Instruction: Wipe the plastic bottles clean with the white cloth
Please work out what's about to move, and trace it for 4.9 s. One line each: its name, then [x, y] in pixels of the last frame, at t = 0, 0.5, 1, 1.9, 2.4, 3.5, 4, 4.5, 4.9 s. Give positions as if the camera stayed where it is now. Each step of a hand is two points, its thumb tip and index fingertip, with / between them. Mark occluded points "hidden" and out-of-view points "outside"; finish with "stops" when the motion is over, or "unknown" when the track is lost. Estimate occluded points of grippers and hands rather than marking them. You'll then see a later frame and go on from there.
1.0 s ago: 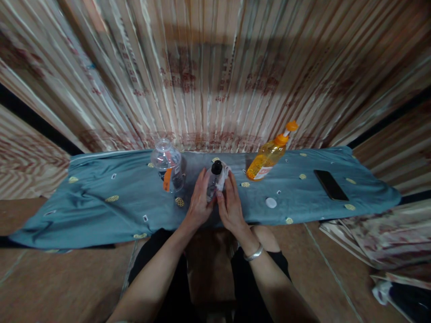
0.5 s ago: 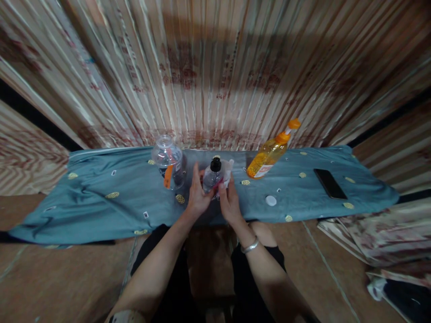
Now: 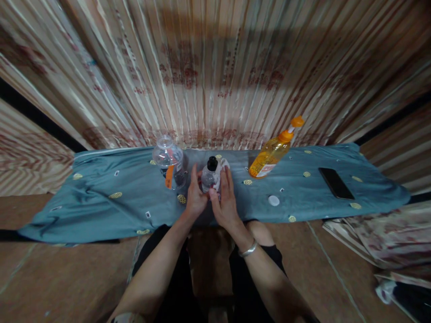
clear pump bottle with pink label: [211, 176] [212, 183] [209, 184] [218, 186] hidden [199, 176] [208, 178] [216, 177] [216, 179]
white cloth: [223, 168] [224, 176] [218, 170] [231, 175] [225, 177] [212, 204] [220, 198] [230, 176] [231, 181]
left hand: [214, 186]/[196, 164] [213, 188]/[195, 165] [221, 194]/[202, 170] [217, 194]/[210, 176] unknown
right hand: [211, 190]/[218, 169] [228, 174]/[215, 172] [222, 180]/[213, 167] [232, 176]/[222, 168] [223, 179]/[216, 173] [209, 188]/[207, 196] [218, 188]/[215, 192] [230, 171]/[219, 169] [223, 186]/[222, 170]

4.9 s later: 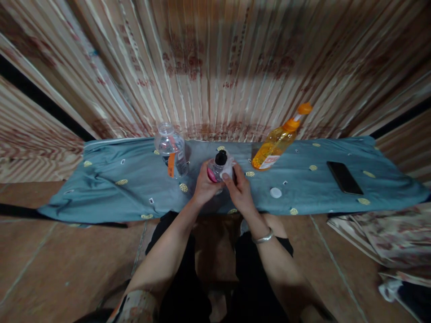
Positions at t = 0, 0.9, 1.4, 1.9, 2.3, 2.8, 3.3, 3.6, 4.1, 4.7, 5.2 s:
clear pump bottle with pink label: [217, 169] [212, 171] [215, 171] [216, 173] [206, 169] [255, 168] [284, 164] [286, 163] [285, 163] [273, 172] [273, 172]
white cloth: [228, 168] [230, 165] [205, 161] [239, 177] [224, 187] stops
white bottle cap: [275, 192] [275, 192] [275, 192] [275, 192] [275, 192] [275, 192] hidden hidden hidden [273, 192] [234, 193]
left hand: [226, 181]/[215, 163] [223, 183]/[213, 167] [220, 184]/[218, 174] [220, 183]/[217, 165] [212, 173]/[206, 162] [254, 179]/[249, 160] [273, 183]/[267, 170] [272, 181]/[268, 169] unknown
right hand: [223, 174]/[223, 159] [228, 159]/[218, 158] [215, 136]/[209, 155] [240, 170]/[238, 169] [218, 191]/[224, 174] [238, 181]/[254, 163] [263, 169]/[281, 168] [264, 168]/[282, 168] [264, 169]/[283, 167] [270, 195]/[272, 190] [230, 198]/[233, 190]

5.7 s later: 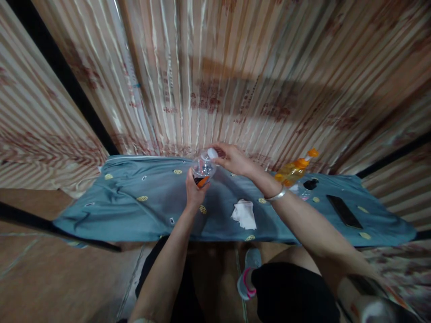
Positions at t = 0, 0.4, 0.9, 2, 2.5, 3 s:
white cloth: [244, 214] [244, 214] [244, 214] [244, 214] [244, 214] [244, 190]
clear bottle with orange and black label: [203, 170] [209, 178] [210, 178] [206, 178] [207, 178] [214, 181]
white bottle cap: [212, 153] [216, 166] [216, 168] hidden [209, 159] [218, 160]
left hand: [210, 183]/[195, 166] [211, 191]/[200, 173] [212, 190]/[201, 173] [212, 190]/[199, 172] [216, 191]/[201, 174] [222, 193]/[207, 176]
right hand: [213, 161]/[206, 150] [220, 171]/[213, 165] [217, 174]/[210, 163] [204, 168]/[209, 161] [233, 188]/[238, 175] [242, 191]/[239, 185]

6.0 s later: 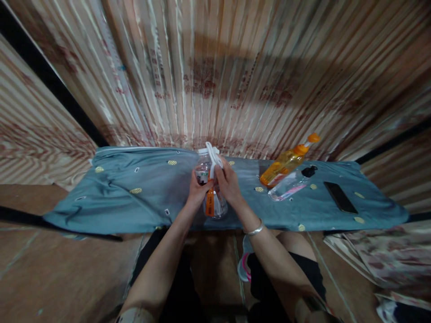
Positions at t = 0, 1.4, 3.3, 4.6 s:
white cloth: [214, 158] [244, 177] [236, 210] [204, 210]
clear bottle with orange and black label: [209, 186] [184, 169] hidden [186, 172]
white bottle cap: [203, 153] [184, 148] hidden [185, 149]
left hand: [215, 180]/[202, 168] [198, 176]/[172, 157] unknown
right hand: [214, 162]/[208, 158] [244, 181]/[242, 178] [244, 220]/[233, 211] [212, 216]/[200, 208]

